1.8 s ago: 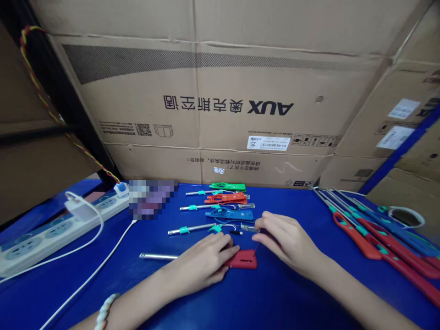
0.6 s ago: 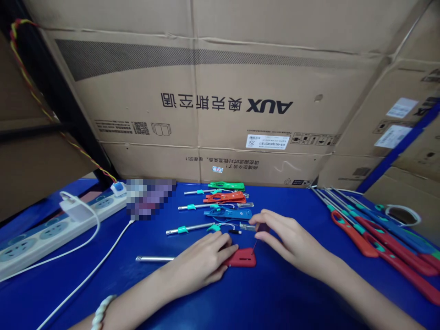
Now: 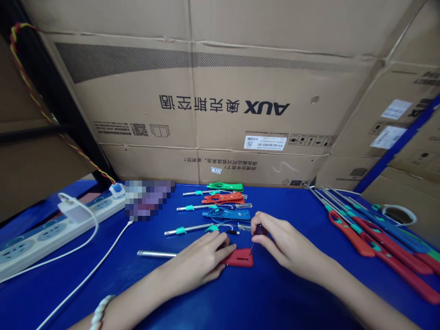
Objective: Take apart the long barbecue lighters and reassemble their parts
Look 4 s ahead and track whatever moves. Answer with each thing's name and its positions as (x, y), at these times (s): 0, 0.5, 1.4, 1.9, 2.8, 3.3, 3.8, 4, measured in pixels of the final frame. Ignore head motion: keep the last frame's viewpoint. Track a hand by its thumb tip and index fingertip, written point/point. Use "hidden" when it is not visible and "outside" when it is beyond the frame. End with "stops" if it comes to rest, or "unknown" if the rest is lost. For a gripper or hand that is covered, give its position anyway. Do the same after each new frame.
red long barbecue lighter: (228, 258) (228, 258) (219, 253) (218, 256) (237, 227) (285, 223) (315, 221) (316, 219)
small screwdriver: (257, 235) (261, 234) (265, 230) (274, 218) (277, 228) stops
metal nozzle tube with teal collar and wired igniter: (193, 228) (193, 228) (193, 228) (193, 228) (193, 228) (193, 228) (177, 231) (171, 232)
left hand: (223, 263)/(240, 254) (222, 263)/(239, 254) (202, 255)/(224, 245) (199, 262)/(218, 254) (219, 245)/(234, 236) (215, 237)/(230, 229) (211, 226)/(217, 225) (211, 228)/(219, 227)
right hand: (255, 235)/(254, 237) (253, 235)/(256, 236) (258, 233)/(262, 235) (278, 218)/(274, 214) (259, 243)/(243, 218) unknown

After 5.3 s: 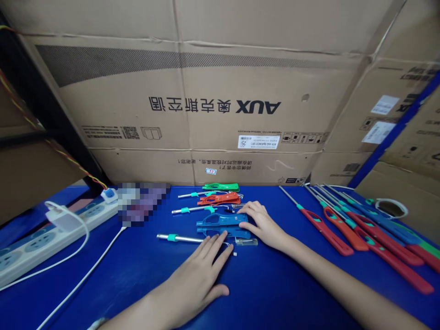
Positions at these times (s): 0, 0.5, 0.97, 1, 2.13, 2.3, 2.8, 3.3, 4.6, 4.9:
metal nozzle tube with teal collar and wired igniter: (187, 239) (184, 250) stops
blue lighter shell half: (228, 234) (225, 242) (225, 234) stops
blue lighter shell half: (224, 220) (221, 223) (221, 224) (221, 224) (239, 221) (239, 222) (222, 221) stops
clear fuel tank: (247, 241) (249, 252) (249, 252) (249, 252) (250, 252) (250, 251) (249, 250) (248, 250) (240, 235) (239, 236)
left hand: (228, 290)/(238, 248) (232, 314)/(241, 259) (226, 276)/(235, 244) (226, 274)/(235, 243) (237, 217)/(234, 221) (237, 216)/(236, 220) (238, 220)/(240, 222) (234, 215)/(238, 222) (224, 226)/(219, 228) (223, 222)/(217, 229)
right hand: (239, 223)/(237, 217) (239, 228)/(235, 218) (248, 220)/(246, 221) (248, 221)/(247, 223) (254, 261)/(258, 251) (254, 260)/(258, 252) (254, 259)/(257, 252) (252, 257)/(256, 251) (241, 241)/(245, 238) (241, 242)/(245, 239)

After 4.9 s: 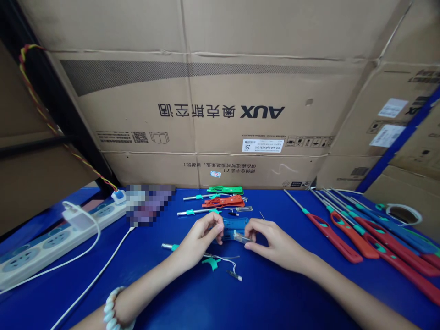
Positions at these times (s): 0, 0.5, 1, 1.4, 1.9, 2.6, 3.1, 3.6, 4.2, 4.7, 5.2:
clear fuel tank: (243, 238) (242, 238) (242, 237) (242, 240) (243, 240) (246, 228) (247, 226) (247, 232) (246, 238) stops
left hand: (228, 224)/(222, 231) (229, 232)/(223, 245) (230, 232)/(228, 245) (231, 237)/(229, 251) (231, 238)/(229, 252) (233, 248)/(232, 253) (235, 257)/(230, 262) (229, 238)/(232, 245) (230, 237)/(229, 245) stops
right hand: (245, 244)/(249, 242) (243, 245)/(241, 240) (243, 242)/(238, 240) (244, 242)/(240, 242) (242, 242)/(240, 244) (246, 231)/(244, 230) (249, 229)/(249, 230) (251, 234)/(249, 236) (246, 241)/(242, 240) stops

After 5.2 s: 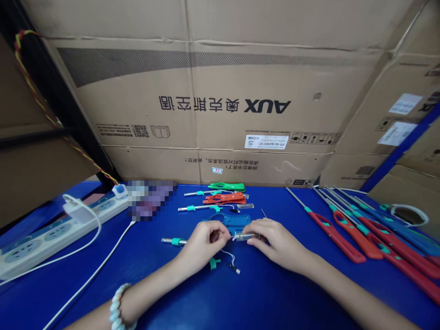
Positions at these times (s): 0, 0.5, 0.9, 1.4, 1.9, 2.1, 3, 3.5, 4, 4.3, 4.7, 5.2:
metal nozzle tube with teal collar and wired igniter: (186, 243) (187, 243) (187, 243) (187, 243) (187, 244) (187, 243) (193, 247) (192, 253) (193, 239) (192, 234) (192, 235) (192, 238)
blue lighter shell half: (231, 231) (231, 231) (231, 231) (231, 231) (231, 231) (231, 231) (224, 231) (225, 241) stops
clear fuel tank: (245, 237) (244, 237) (244, 239) (244, 238) (244, 239) (244, 240) (240, 244) (245, 249) (243, 235) (242, 234) (243, 236) (244, 238)
left hand: (230, 235)/(229, 244) (228, 237)/(229, 245) (228, 238)/(228, 245) (228, 238)/(228, 245) (230, 237)/(229, 246) (230, 237)/(228, 246) (210, 227)/(214, 232) (197, 258)/(205, 257) (200, 237)/(205, 242) (200, 230)/(205, 237) (201, 231)/(207, 237) (202, 237)/(208, 241)
right hand: (248, 239)/(243, 239) (247, 239)/(242, 240) (247, 240)/(242, 241) (247, 241)/(242, 242) (247, 242)/(240, 242) (247, 241)/(240, 242) (244, 246)/(241, 248) (249, 251)/(243, 251) (246, 236)/(240, 235) (245, 235)/(240, 235) (247, 237)/(244, 239) (248, 237)/(247, 241)

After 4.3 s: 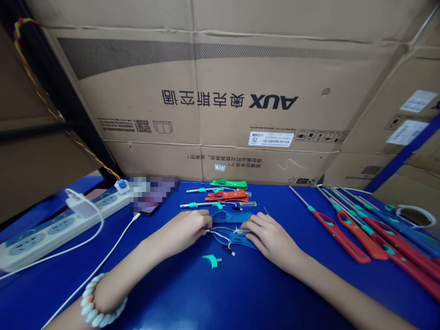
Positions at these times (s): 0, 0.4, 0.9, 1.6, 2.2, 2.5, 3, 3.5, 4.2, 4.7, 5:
left hand: (203, 227)/(207, 234) (204, 227)/(209, 234) (204, 234)/(210, 238) (203, 233)/(208, 237) (204, 231)/(208, 239) (203, 228)/(207, 238) (203, 228)/(214, 233) (202, 229)/(216, 238) (205, 240)/(222, 236) (213, 244)/(226, 236) (213, 245)/(226, 236)
right hand: (248, 233)/(242, 233) (249, 235)/(247, 236) (250, 235)/(249, 239) (250, 235)/(249, 240) (250, 235)/(249, 239) (250, 235)/(249, 239) (248, 237)/(234, 234) stops

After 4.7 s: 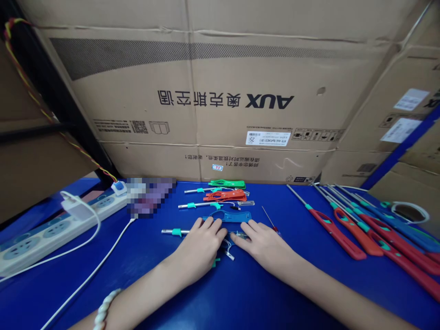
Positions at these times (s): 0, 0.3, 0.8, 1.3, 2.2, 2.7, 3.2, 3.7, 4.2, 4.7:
metal nozzle tube with teal collar and wired igniter: (188, 233) (187, 233) (186, 235) (186, 238) (187, 246) (184, 247) stops
blue lighter shell half: (227, 238) (226, 238) (226, 240) (228, 242) (228, 249) stops
teal plastic trigger: (215, 262) (215, 262) (215, 262) (215, 262) (215, 262) (215, 262) (209, 260) (218, 247) (227, 243) (228, 244)
left hand: (211, 244)/(224, 236) (212, 245)/(224, 236) (213, 247)/(223, 242) (214, 245)/(223, 245) (218, 242)/(227, 244) (215, 238)/(228, 241) (204, 261)/(219, 262) (215, 248)/(219, 252) (226, 243)/(229, 244) (226, 241)/(231, 244)
right hand: (243, 240)/(233, 235) (244, 239)/(233, 235) (246, 238)/(232, 235) (233, 266)/(236, 264) (241, 244)/(241, 249) stops

